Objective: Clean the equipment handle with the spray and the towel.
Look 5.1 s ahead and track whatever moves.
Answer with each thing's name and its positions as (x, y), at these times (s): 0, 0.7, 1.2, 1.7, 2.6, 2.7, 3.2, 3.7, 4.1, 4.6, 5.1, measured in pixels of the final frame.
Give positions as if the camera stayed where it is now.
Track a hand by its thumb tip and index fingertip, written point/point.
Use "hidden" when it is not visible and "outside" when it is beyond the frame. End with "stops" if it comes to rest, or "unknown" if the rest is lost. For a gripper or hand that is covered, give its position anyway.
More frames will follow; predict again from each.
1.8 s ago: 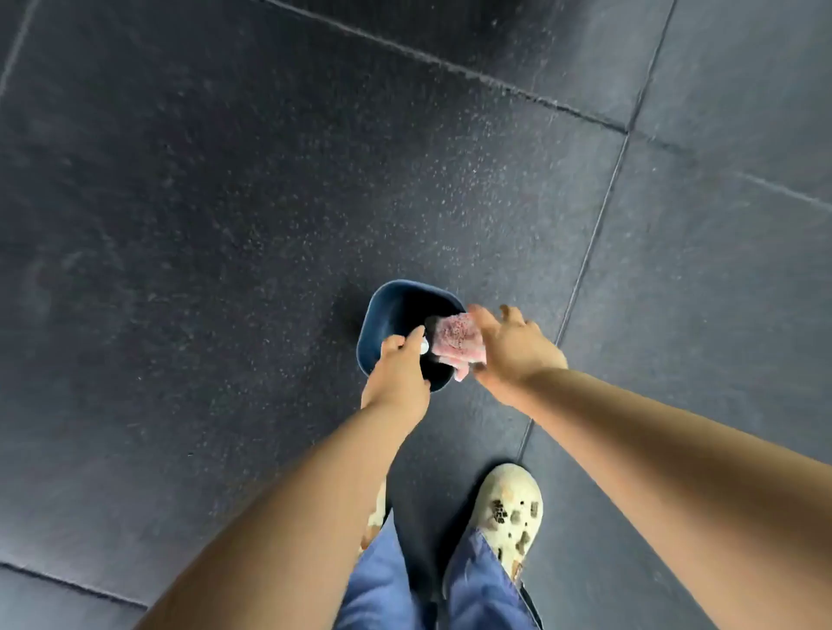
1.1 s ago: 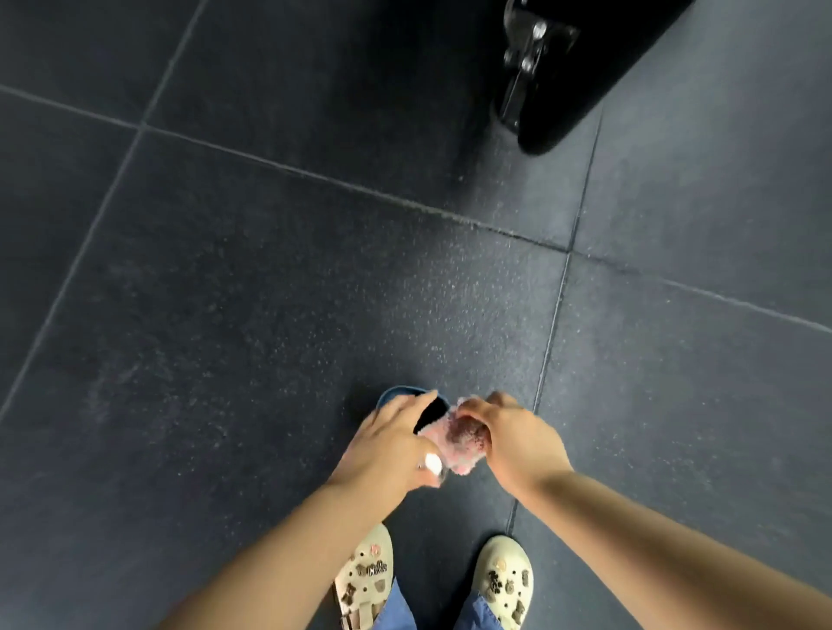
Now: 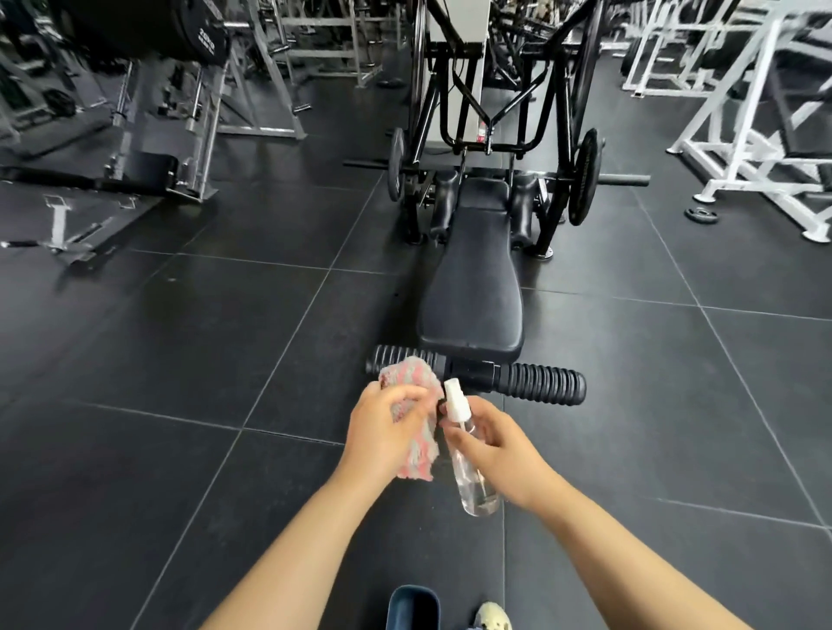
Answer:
pink and grey striped towel: (413, 413) (352, 376) (309, 343) (328, 339) (333, 337) (339, 337) (385, 331) (427, 332) (434, 345) (393, 368) (389, 326)
clear spray bottle with white nozzle: (471, 457) (499, 388) (455, 410) (478, 379) (476, 409) (481, 413) (553, 429) (614, 451) (593, 452) (528, 416) (439, 362)
left hand: (428, 397)/(431, 392) (362, 363)/(321, 337) (318, 330)/(298, 307) (337, 326)/(316, 302) (341, 324)/(320, 298) (347, 326)/(326, 297) (398, 317)/(378, 288) (443, 318)/(420, 288) (447, 331)/(418, 304) (401, 351)/(374, 326) (362, 298)/(386, 307)
right hand: (441, 428)/(433, 415) (472, 324)/(461, 365) (450, 337)/(444, 369) (469, 345)/(470, 356) (456, 341)/(459, 374) (466, 351)/(466, 380) (557, 359)/(542, 387) (628, 382)/(604, 409) (583, 383)/(571, 413) (501, 347)/(509, 382) (410, 322)/(409, 326)

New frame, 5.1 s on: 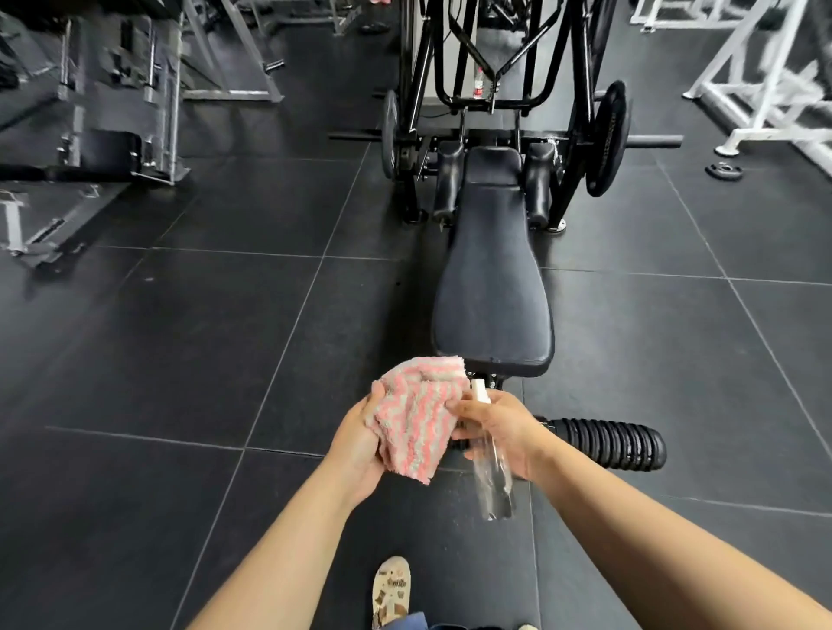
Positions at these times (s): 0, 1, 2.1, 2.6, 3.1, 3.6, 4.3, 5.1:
pink and grey striped towel: (419, 413) (446, 377) (409, 422) (432, 432) (432, 428) (434, 417) (457, 428) (405, 418)
clear spray bottle with white nozzle: (490, 461) (517, 396) (474, 451) (500, 458) (457, 451) (486, 467) (514, 475) (510, 455)
left hand: (380, 379)/(413, 387) (391, 354)/(395, 359) (361, 436)/(340, 401) (426, 447)/(423, 437) (432, 452)/(433, 413) (460, 466)/(441, 408) (461, 448)/(457, 418) (426, 397)/(437, 398)
right hand: (447, 403)/(443, 404) (495, 360)/(480, 344) (454, 451)/(442, 397) (450, 446)/(437, 413) (445, 453)/(439, 403) (479, 472)/(459, 410) (456, 449)/(463, 413) (456, 440)/(415, 400)

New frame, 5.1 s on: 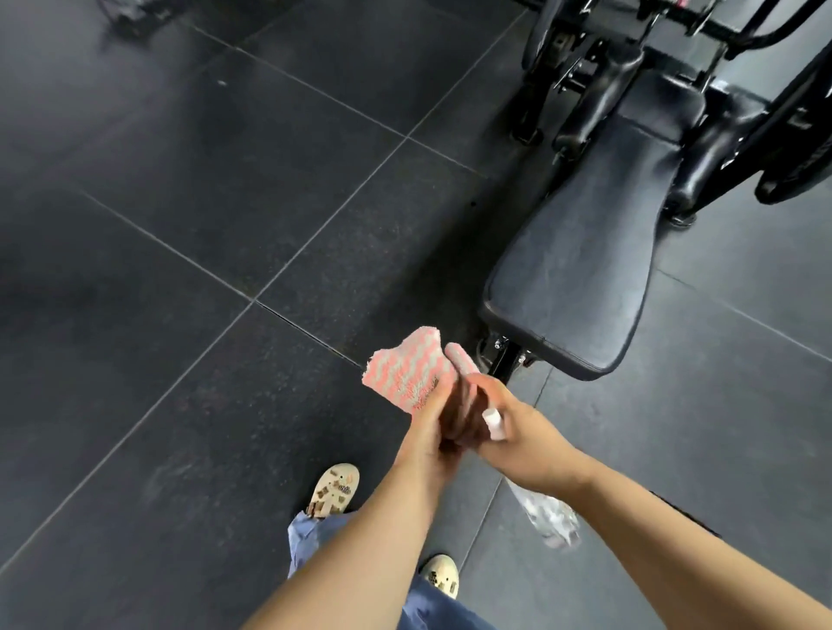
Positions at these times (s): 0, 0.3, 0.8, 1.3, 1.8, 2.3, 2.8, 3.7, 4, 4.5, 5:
pink and grey striped towel: (422, 377) (414, 374) (425, 358) (423, 372) (413, 358) (444, 369) (496, 418) (549, 464) (548, 446) (544, 458) (550, 477)
clear spray bottle with white nozzle: (536, 496) (520, 469) (507, 469) (493, 452) (491, 468) (497, 487) (618, 590) (610, 543) (629, 554) (645, 573) outside
left hand: (462, 366)/(472, 369) (460, 374)/(468, 366) (423, 335)/(415, 355) (422, 334)/(417, 352) (433, 352)/(418, 344) (456, 344)/(426, 347) (469, 374)/(447, 357) (557, 515)/(556, 456) (548, 491)/(583, 459) (500, 476)/(576, 446) (532, 487)/(578, 439)
right hand: (474, 436)/(447, 363) (458, 429)/(438, 345) (447, 412)/(436, 347) (423, 396)/(426, 360) (424, 411)/(430, 344) (453, 426)/(464, 362) (517, 540)/(536, 457) (619, 546)/(640, 463) (629, 555)/(662, 475) (642, 581)/(684, 505) (675, 589)/(730, 531)

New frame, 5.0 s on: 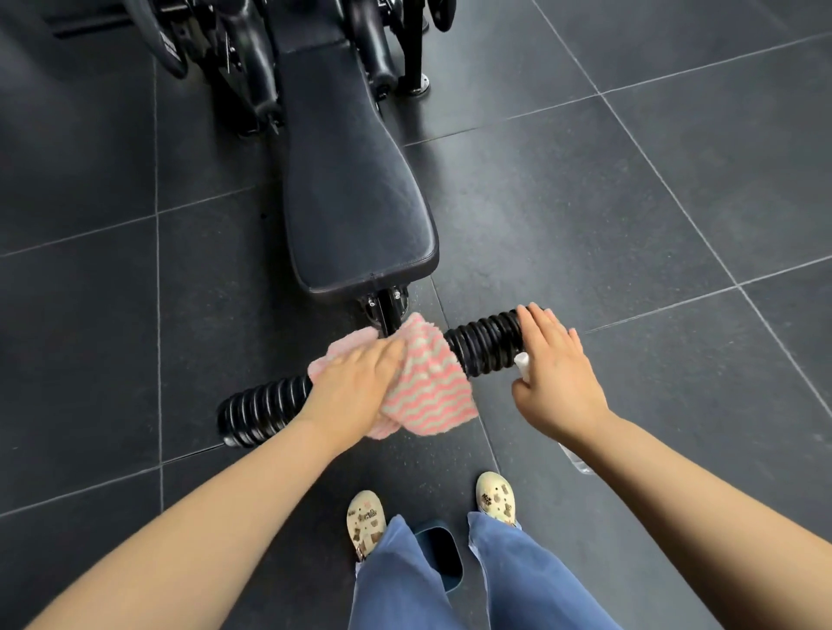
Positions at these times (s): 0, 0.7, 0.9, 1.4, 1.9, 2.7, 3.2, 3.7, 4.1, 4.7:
pink and grey striped towel: (410, 381) (511, 345) (485, 344) (495, 327) (474, 339) (474, 337) (475, 341) (504, 345) (486, 335) (416, 368)
clear spray bottle with white nozzle: (556, 429) (590, 434) (592, 421) (614, 301) (597, 389) (594, 402) (592, 435) (569, 407) (552, 408) (539, 432)
left hand: (405, 400)/(403, 336) (534, 320)/(509, 285) (526, 342)/(504, 281) (545, 355)/(490, 312) (537, 364)/(492, 318) (532, 359)/(507, 320) (511, 391)/(493, 312) (522, 376)/(513, 335) (494, 363)/(494, 306) (358, 410)/(354, 343)
right hand: (524, 371)/(522, 300) (566, 370)/(563, 326) (542, 361)/(538, 345) (604, 300)/(587, 295) (554, 358)/(512, 301) (534, 365)/(509, 300) (558, 380)/(545, 320) (554, 367)/(519, 350) (550, 364)/(514, 355) (513, 389)/(484, 378)

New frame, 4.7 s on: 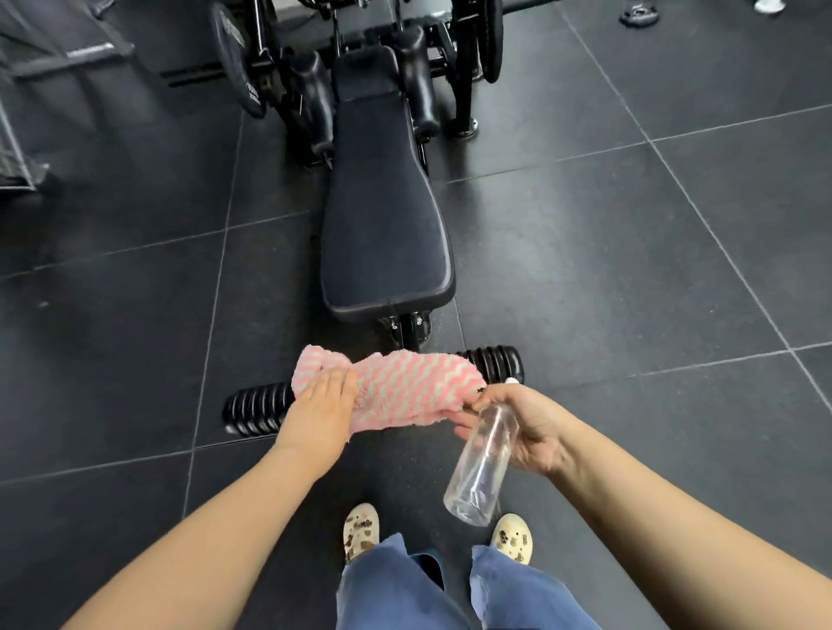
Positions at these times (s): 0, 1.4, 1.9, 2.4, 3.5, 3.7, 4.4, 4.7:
pink and grey striped towel: (390, 387) (333, 326) (300, 406) (318, 392) (299, 409) (304, 413) (280, 410) (288, 406)
clear spray bottle with white nozzle: (484, 460) (341, 409) (228, 517) (204, 525) (215, 480) stops
left hand: (340, 419)/(345, 359) (295, 311)/(315, 306) (256, 396)/(301, 387) (300, 427)/(346, 403) (362, 376)/(342, 433) (357, 387)/(348, 420) (335, 378)/(334, 405) (346, 367)/(330, 423)
right hand: (464, 417)/(444, 404) (350, 358)/(349, 352) (282, 480)/(279, 470) (253, 492)/(297, 459) (257, 438)/(316, 408) (258, 432)/(321, 411) (257, 427)/(308, 396) (251, 413)/(328, 407)

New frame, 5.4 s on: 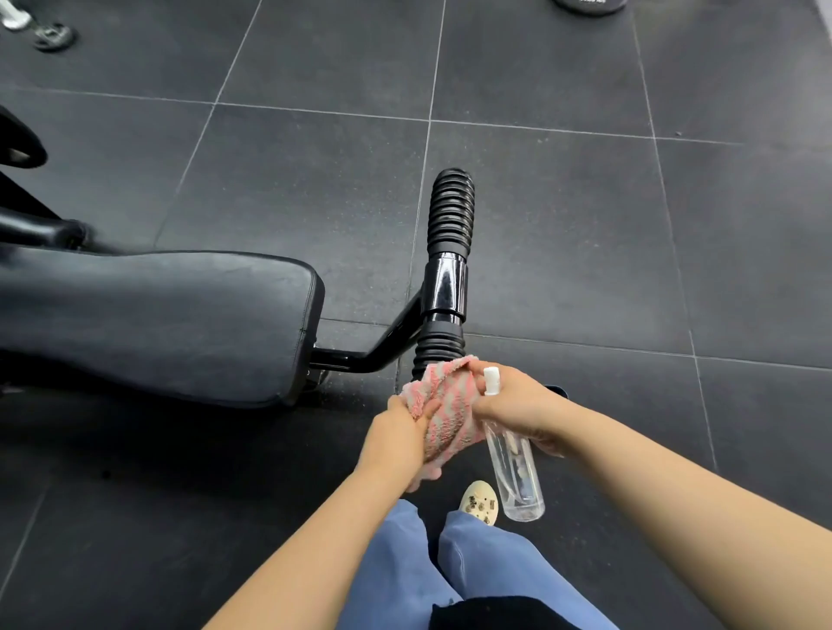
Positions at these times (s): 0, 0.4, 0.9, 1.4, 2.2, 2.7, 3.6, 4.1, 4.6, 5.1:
pink and grey striped towel: (445, 409) (440, 391) (458, 387) (476, 347) (445, 344) (438, 364) (449, 390) (462, 405) (448, 409) (449, 409)
clear spray bottle with white nozzle: (512, 460) (497, 400) (403, 357) (411, 367) (412, 373) (411, 398) (403, 420) (391, 412) (395, 398) (398, 393)
left hand: (431, 421)/(407, 412) (460, 410)/(464, 345) (439, 348)/(426, 323) (440, 366)/(426, 340) (435, 385)/(437, 366) (436, 405)/(442, 385) (426, 431)/(436, 407) (412, 426)/(428, 410) (418, 419)/(431, 411) (418, 414)/(437, 403)
right hand: (470, 410)/(444, 393) (481, 349)/(474, 294) (502, 323)/(507, 301) (487, 331)/(502, 331) (425, 331)/(437, 341) (432, 342)/(413, 360) (435, 383)/(411, 396) (453, 396)/(442, 423) (440, 402)/(416, 422) (438, 395)/(408, 407)

